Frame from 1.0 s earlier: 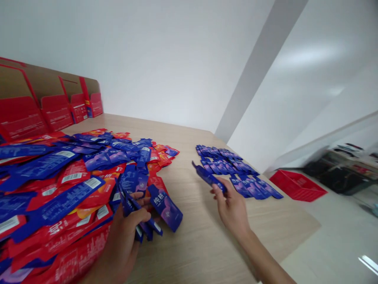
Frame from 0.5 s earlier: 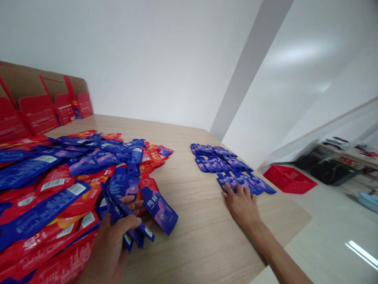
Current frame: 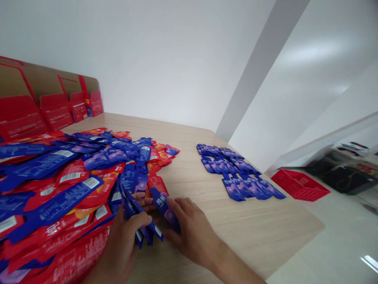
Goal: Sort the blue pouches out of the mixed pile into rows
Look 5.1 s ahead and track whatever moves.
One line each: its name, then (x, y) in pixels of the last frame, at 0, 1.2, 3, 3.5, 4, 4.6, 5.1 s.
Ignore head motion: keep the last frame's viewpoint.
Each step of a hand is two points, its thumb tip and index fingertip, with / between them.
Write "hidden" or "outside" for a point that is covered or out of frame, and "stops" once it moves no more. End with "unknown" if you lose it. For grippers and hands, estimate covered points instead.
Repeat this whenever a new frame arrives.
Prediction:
blue pouch: (165, 209) (226, 186) stops
bunch of blue pouches: (137, 215) (147, 222) (144, 226) (144, 226) (144, 226) (141, 229) (147, 227)
blue pouch: hidden hidden hidden (290, 202) (301, 209) stops
left hand: (154, 214)/(146, 195) (162, 213)/(153, 199) (164, 217)/(155, 202) unknown
right hand: (164, 236)/(164, 201) (212, 198)/(209, 189) unknown

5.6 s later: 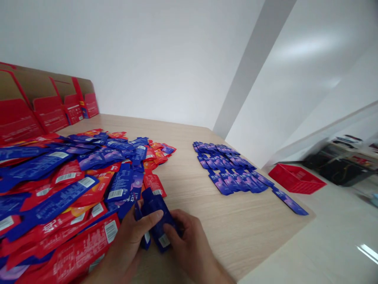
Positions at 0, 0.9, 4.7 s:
bunch of blue pouches: (142, 226) (145, 225) (153, 205)
blue pouch: (159, 221) (274, 204) hidden
left hand: (163, 209)/(156, 203) (170, 216)/(160, 205) (158, 199)/(156, 194)
right hand: (159, 227)/(158, 225) (277, 211)/(277, 212) (157, 220)/(159, 203)

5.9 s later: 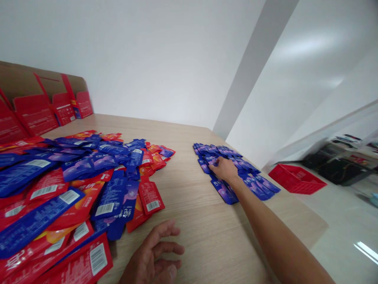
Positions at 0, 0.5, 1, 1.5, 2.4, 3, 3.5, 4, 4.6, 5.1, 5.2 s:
stack of blue pouches: hidden hidden (129, 199) (98, 218) (80, 205) (62, 215) (65, 210) (98, 205) (111, 223) (150, 240) (152, 237)
blue pouch: hidden hidden hidden hidden (115, 158) (135, 154) (126, 175) (117, 202) hidden hidden hidden
right hand: (211, 165)/(215, 165) (138, 184)/(148, 174) (130, 183)/(136, 183) (119, 253)/(103, 248) (111, 213)/(73, 204) (137, 166)/(132, 166) (118, 162)/(119, 165) (100, 220)/(115, 188) (128, 211)/(128, 203) (147, 279)/(149, 219) (154, 268)/(152, 215)

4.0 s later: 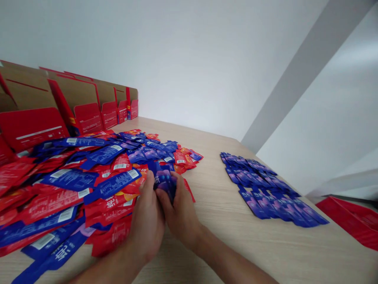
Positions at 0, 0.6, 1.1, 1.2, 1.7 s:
stack of blue pouches: (159, 180) (164, 196) (187, 220) (188, 218) (185, 211)
left hand: (159, 168)/(163, 175) (172, 185)/(175, 183) (196, 237)/(194, 204) (199, 238)/(197, 204) (196, 203)/(185, 193)
right hand: (159, 190)/(166, 172) (176, 190)/(176, 185) (182, 250)/(186, 204) (187, 244)/(188, 201) (180, 237)/(192, 216)

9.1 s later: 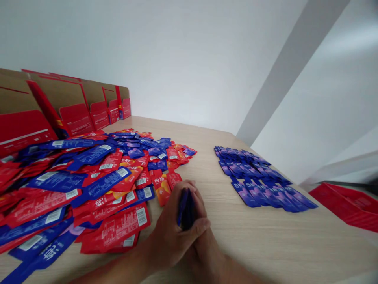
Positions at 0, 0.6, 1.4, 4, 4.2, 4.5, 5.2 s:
stack of blue pouches: (185, 209) (173, 200) (189, 208) (253, 154) (252, 154) (256, 154) hidden
left hand: (203, 218)/(194, 194) (181, 193)/(177, 187) (191, 202)/(189, 193) unknown
right hand: (178, 220)/(190, 190) (177, 230)/(184, 212) (182, 231)/(200, 213) (250, 153)/(256, 153) (247, 152)/(254, 153) unknown

